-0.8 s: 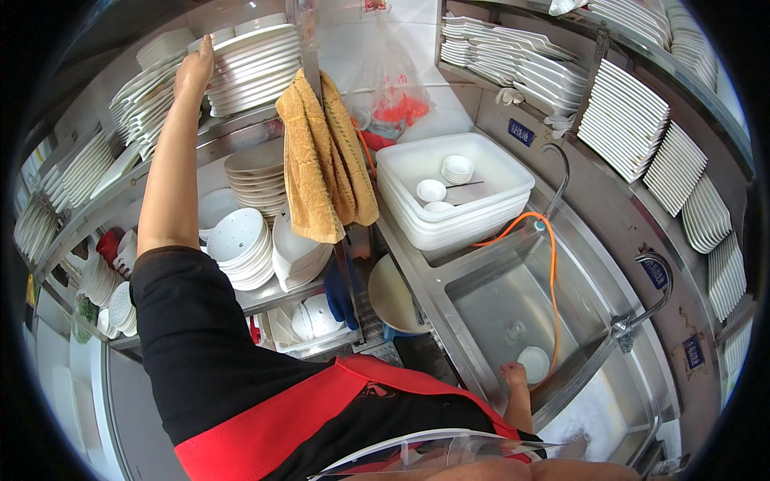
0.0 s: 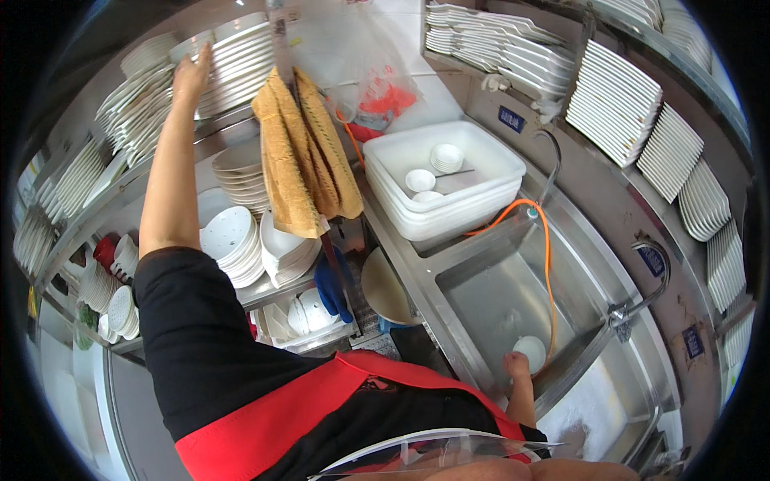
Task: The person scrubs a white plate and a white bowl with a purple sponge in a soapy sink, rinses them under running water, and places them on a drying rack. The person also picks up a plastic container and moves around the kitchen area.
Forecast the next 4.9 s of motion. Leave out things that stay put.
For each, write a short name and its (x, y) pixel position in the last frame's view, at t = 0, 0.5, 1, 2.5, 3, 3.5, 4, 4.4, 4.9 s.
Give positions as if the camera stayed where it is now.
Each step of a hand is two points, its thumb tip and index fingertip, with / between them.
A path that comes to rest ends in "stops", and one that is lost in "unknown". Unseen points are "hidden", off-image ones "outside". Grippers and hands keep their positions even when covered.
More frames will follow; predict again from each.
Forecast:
white bowl with handle: (529, 354) (533, 351) (521, 359) (543, 312) (528, 322) (499, 303) (387, 329) (334, 364) (256, 377)
left hand: (207, 45)/(183, 57) (324, 168)/(336, 152) (378, 238)/(393, 233) (356, 263)/(364, 257) (326, 279)/(334, 270) (340, 309)/(346, 300) (381, 332)/(375, 316) (325, 362)/(337, 356) (256, 370)/(268, 366)
right hand: (506, 355)/(506, 359) (515, 352)/(521, 353) (498, 371)/(498, 375) (564, 336)/(567, 327) (555, 335)/(558, 331) (486, 332)/(487, 334) (393, 364)/(391, 371) (457, 372)/(448, 371) (299, 388)/(288, 371)

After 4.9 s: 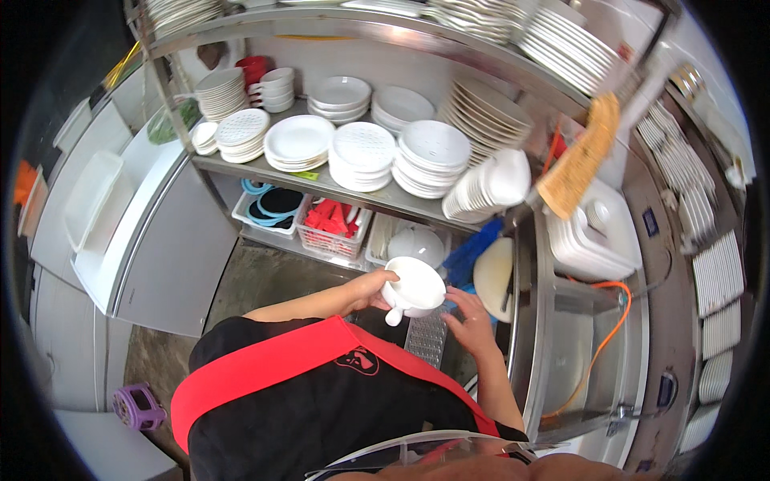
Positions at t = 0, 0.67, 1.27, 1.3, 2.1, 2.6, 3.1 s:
white bowl with handle: (413, 286) (258, 192) (283, 74) (283, 75) (277, 79) (272, 76) (242, 62)
left hand: (396, 277)/(401, 279) (237, 207)/(256, 209) (199, 214)/(204, 215) (199, 215)/(203, 215) (180, 241)/(183, 240) (179, 243)/(183, 244) (218, 309)/(213, 308)
right hand: (446, 318)/(449, 298) (294, 219)/(291, 210) (300, 86)/(300, 77) (299, 84)/(299, 76) (291, 86)/(292, 78) (283, 80)/(287, 72) (232, 159)/(231, 174)

